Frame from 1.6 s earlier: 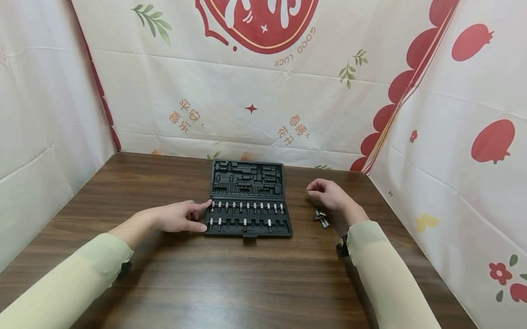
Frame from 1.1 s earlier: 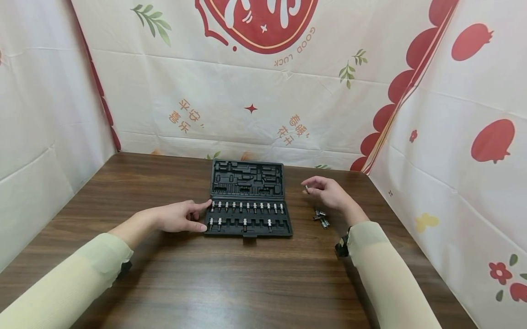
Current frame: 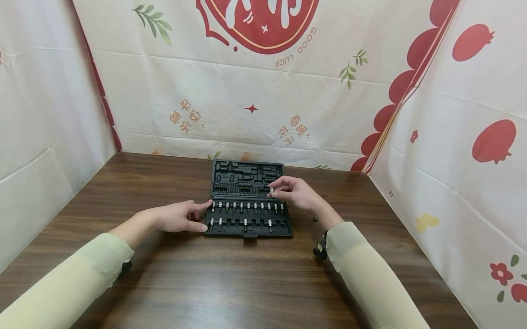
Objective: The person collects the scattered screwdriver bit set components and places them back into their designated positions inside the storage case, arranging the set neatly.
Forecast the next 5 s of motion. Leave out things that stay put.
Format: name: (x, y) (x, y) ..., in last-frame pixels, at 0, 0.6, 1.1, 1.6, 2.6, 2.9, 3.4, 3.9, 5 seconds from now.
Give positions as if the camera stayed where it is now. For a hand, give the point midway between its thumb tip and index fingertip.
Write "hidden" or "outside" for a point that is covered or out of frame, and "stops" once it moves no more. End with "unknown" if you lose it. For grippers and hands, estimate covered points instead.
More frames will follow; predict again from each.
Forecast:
silver screwdriver bit socket: (272, 191) (254, 197) (243, 208) (233, 216) (228, 221) stops
right hand: (279, 190) (262, 198) (250, 209) (242, 216) (237, 220) stops

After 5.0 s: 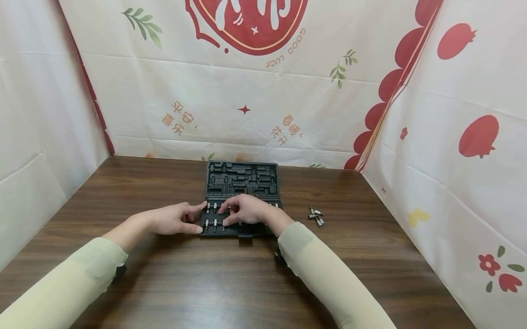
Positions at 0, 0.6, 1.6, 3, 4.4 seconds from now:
silver screwdriver bit socket: (317, 213) hidden hidden (317, 213) (315, 194)
right hand: (229, 218) (256, 204) (313, 201) (328, 212) (322, 193)

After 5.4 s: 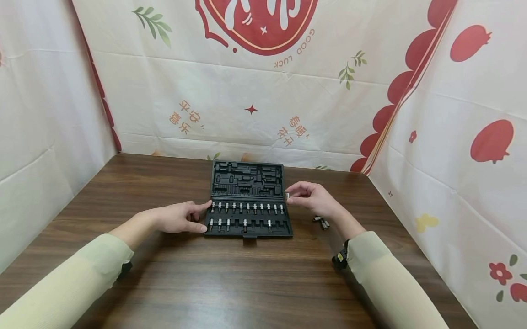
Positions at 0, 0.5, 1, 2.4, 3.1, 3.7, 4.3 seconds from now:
silver screwdriver bit socket: (288, 196) (274, 199) (261, 202) (240, 219) (237, 221) stops
right hand: (295, 196) (281, 198) (269, 202) (248, 219) (244, 221) stops

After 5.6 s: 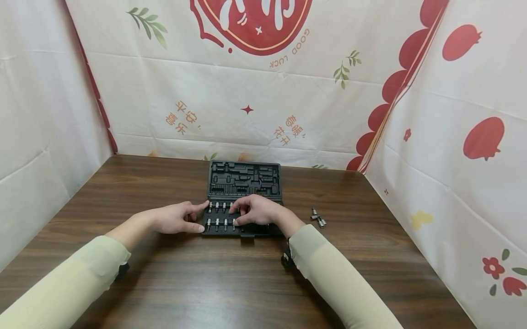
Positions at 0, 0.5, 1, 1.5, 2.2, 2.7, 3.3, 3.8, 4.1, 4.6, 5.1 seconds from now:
silver screwdriver bit socket: (315, 217) (315, 217) (315, 217) (315, 217) (315, 217) (314, 217) (312, 217) (310, 208) (311, 204) (309, 201) (296, 199)
right hand: (240, 219) (240, 219) (242, 214) (268, 201) (316, 210) (323, 217) (320, 217) (319, 208) (320, 202) (317, 199) (304, 200)

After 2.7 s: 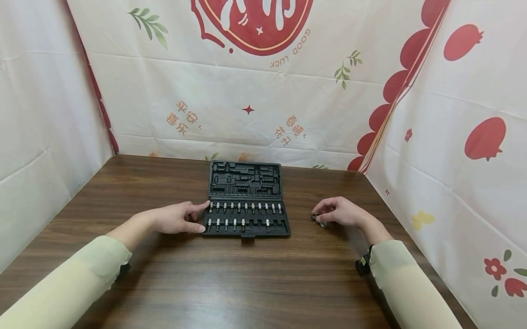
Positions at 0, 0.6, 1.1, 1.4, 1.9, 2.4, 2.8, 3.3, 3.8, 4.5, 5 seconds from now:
silver screwdriver bit socket: (315, 218) (313, 217) (311, 208) (312, 204) (309, 201) (297, 199) (281, 203) (264, 209) (254, 216) (252, 221) (251, 223)
right hand: (324, 217) (320, 218) (320, 208) (321, 203) (318, 200) (305, 200) (289, 203) (272, 211) (263, 218) (260, 222) (260, 217)

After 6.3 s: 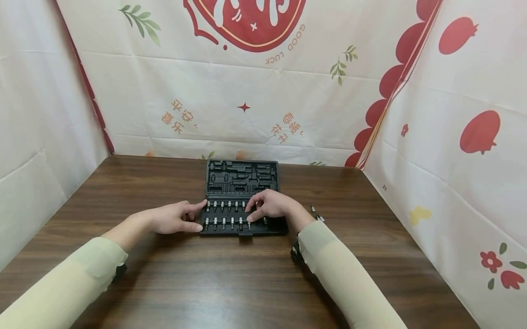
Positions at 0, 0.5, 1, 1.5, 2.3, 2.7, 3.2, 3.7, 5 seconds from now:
silver screwdriver bit socket: (313, 209) (313, 209) (313, 209) (313, 209) (313, 209) (313, 209) (313, 210) (311, 201) (283, 198)
right hand: (255, 216) (255, 216) (255, 216) (266, 204) (314, 201) (321, 207) (319, 209) (319, 201) (291, 201)

